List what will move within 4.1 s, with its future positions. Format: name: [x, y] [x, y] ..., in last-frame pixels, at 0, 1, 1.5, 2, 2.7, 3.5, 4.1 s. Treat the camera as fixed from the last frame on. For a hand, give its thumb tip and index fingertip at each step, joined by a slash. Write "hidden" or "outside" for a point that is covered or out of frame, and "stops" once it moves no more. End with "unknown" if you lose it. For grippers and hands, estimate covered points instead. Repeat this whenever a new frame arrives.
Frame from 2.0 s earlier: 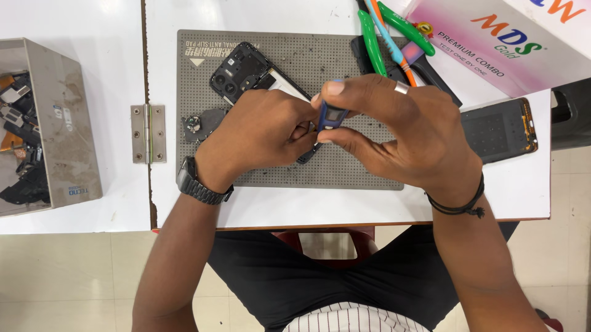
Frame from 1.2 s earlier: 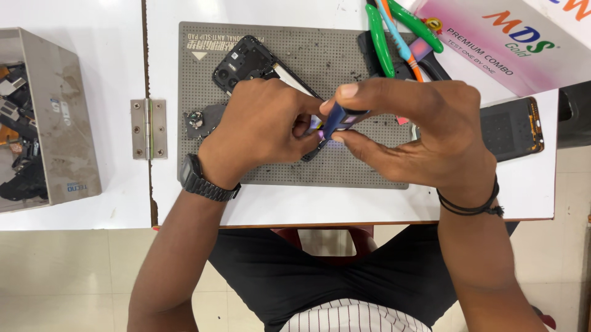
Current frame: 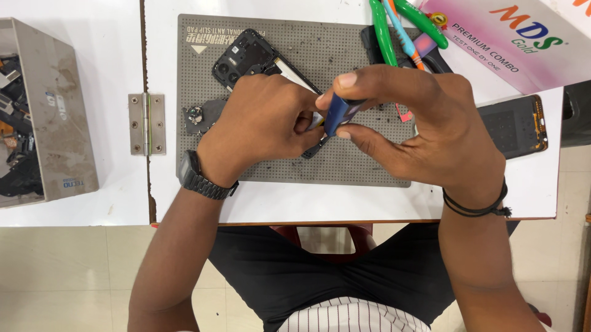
blue electric screwdriver: [340, 111] [324, 146] [310, 105] [358, 84] [567, 66] [455, 120] outside
left hand: [318, 132]/[303, 128] [215, 184]/[209, 181] [222, 162]/[227, 158] [237, 161]/[231, 155] [260, 193]/[267, 185] [275, 175]/[262, 168] [330, 43]/[327, 10]
right hand: [333, 136]/[342, 79] [317, 150]/[345, 117] [308, 114]/[337, 50] [358, 89]/[364, 72] [506, 103]/outside [414, 136]/outside [465, 23]/outside

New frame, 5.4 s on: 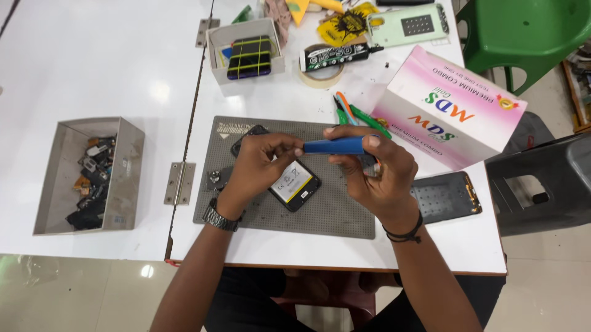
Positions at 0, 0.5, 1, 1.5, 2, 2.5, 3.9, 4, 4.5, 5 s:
blue electric screwdriver: [335, 146] [303, 160] [299, 159] [299, 160] [300, 161] [297, 164] [290, 156] [290, 157] [296, 155] [296, 158]
left hand: [300, 154]/[302, 146] [295, 191]/[302, 177] [293, 189]/[302, 175] [294, 186]/[303, 172] [293, 187]/[302, 173] [290, 189]/[296, 177] [287, 193]/[293, 172] [288, 193]/[293, 171] [294, 198]/[295, 171] [275, 151]/[280, 146]
right hand: [335, 153]/[362, 130] [307, 166]/[298, 135] [304, 164]/[295, 135] [301, 166]/[294, 139] [304, 166]/[295, 139] [302, 168]/[292, 145] [287, 166]/[289, 136] [287, 166]/[288, 135] [293, 165]/[293, 135] [291, 182]/[297, 142]

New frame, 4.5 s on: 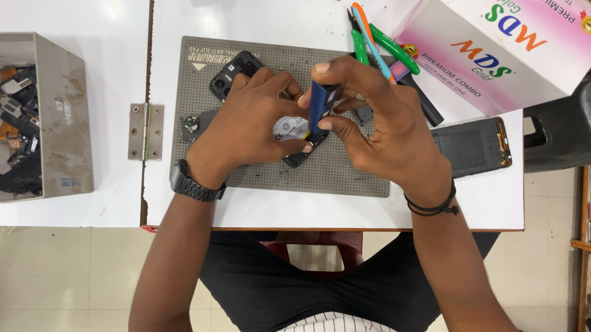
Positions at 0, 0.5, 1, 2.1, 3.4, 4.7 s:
blue electric screwdriver: [321, 104] [323, 108] [338, 93] [339, 90] [318, 98] [317, 100]
left hand: [305, 154]/[307, 120] [284, 94]/[292, 88] [268, 142]/[255, 135] [239, 165]/[235, 161] [329, 168]/[309, 138] [318, 168]/[288, 141]
right hand: [313, 117]/[322, 74] [310, 140]/[331, 86] [308, 131]/[356, 73] [330, 98]/[357, 61] [316, 105]/[325, 69] [318, 101]/[325, 67]

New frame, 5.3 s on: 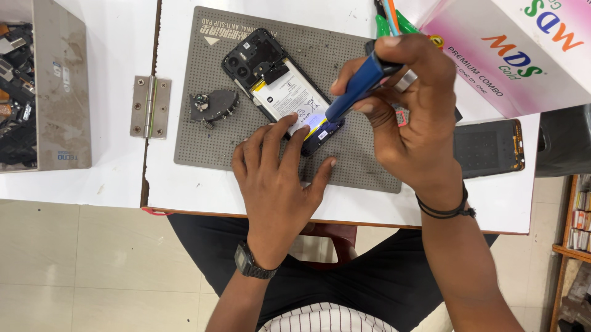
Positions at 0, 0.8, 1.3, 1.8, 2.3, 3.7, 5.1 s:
blue electric screwdriver: [358, 85] [340, 97] [339, 98] [350, 96] [358, 101] [320, 134] [308, 128]
left hand: [332, 162]/[303, 132] [323, 163]/[294, 123] [323, 160]/[301, 139] [314, 155]/[305, 147] [305, 157]/[297, 153] [320, 165]/[308, 145] [321, 166]/[294, 131]
right hand: [352, 93]/[387, 51] [332, 112]/[365, 55] [333, 113]/[360, 54] [342, 109]/[384, 50] [334, 133]/[417, 40] [311, 156]/[327, 114] [298, 147]/[315, 99]

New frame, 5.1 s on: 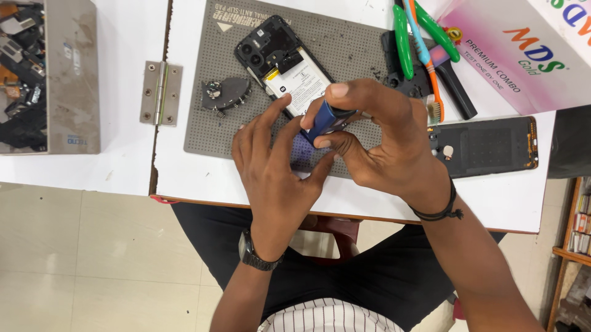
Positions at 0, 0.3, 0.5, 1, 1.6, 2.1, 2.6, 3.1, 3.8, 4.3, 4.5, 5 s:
blue electric screwdriver: [324, 120] [326, 123] [328, 135] [344, 159] [311, 132] [299, 121] [308, 117] [312, 120] [406, 61] [408, 58] [410, 51] [374, 73]
left hand: [330, 160]/[305, 123] [332, 163]/[302, 125] [341, 179]/[304, 133] [272, 189]/[286, 168] [287, 148]/[287, 142] [294, 156]/[285, 129] [298, 150]/[287, 128] [298, 149]/[289, 128] [311, 137]/[297, 138] [306, 139]/[292, 135] [305, 131]/[292, 127] [235, 106]/[232, 100]
right hand: [311, 139]/[335, 89] [312, 146]/[334, 92] [310, 150]/[334, 100] [330, 170]/[354, 132] [310, 133]/[311, 91] [299, 134]/[310, 90] [304, 134]/[315, 84] [308, 137]/[325, 85] [377, 84]/[468, 21] [374, 75]/[457, 12] [384, 66]/[463, 6] [353, 77]/[408, 20]

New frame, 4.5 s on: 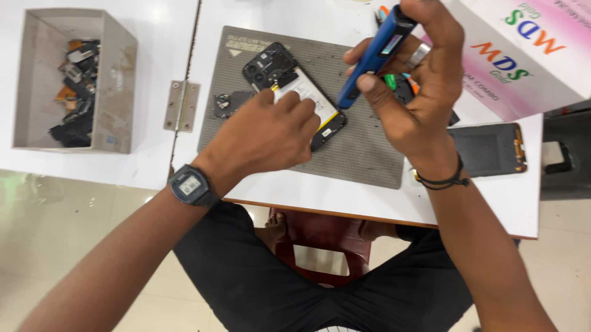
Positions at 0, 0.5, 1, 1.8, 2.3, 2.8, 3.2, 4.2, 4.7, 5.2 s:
blue electric screwdriver: [374, 56] [347, 75] [341, 78] [356, 63] [359, 78] [330, 93] [330, 105] [300, 123] [294, 117] [294, 118]
left hand: [302, 133]/[291, 130] [242, 111]/[240, 105] [261, 145]/[260, 143] [295, 119]/[286, 117] [292, 133]/[290, 122] [293, 139]/[291, 131] [296, 145]/[293, 140] [278, 154]/[291, 136] [278, 153]/[290, 132] [282, 152]/[289, 133]
right hand: [358, 71]/[405, 19] [333, 80]/[364, 31] [328, 91]/[352, 44] [344, 80]/[393, 19] [343, 99]/[408, 31] [320, 119]/[347, 54] [326, 121]/[333, 75] [299, 134]/[296, 100] [296, 135]/[294, 93] [296, 132]/[292, 93]

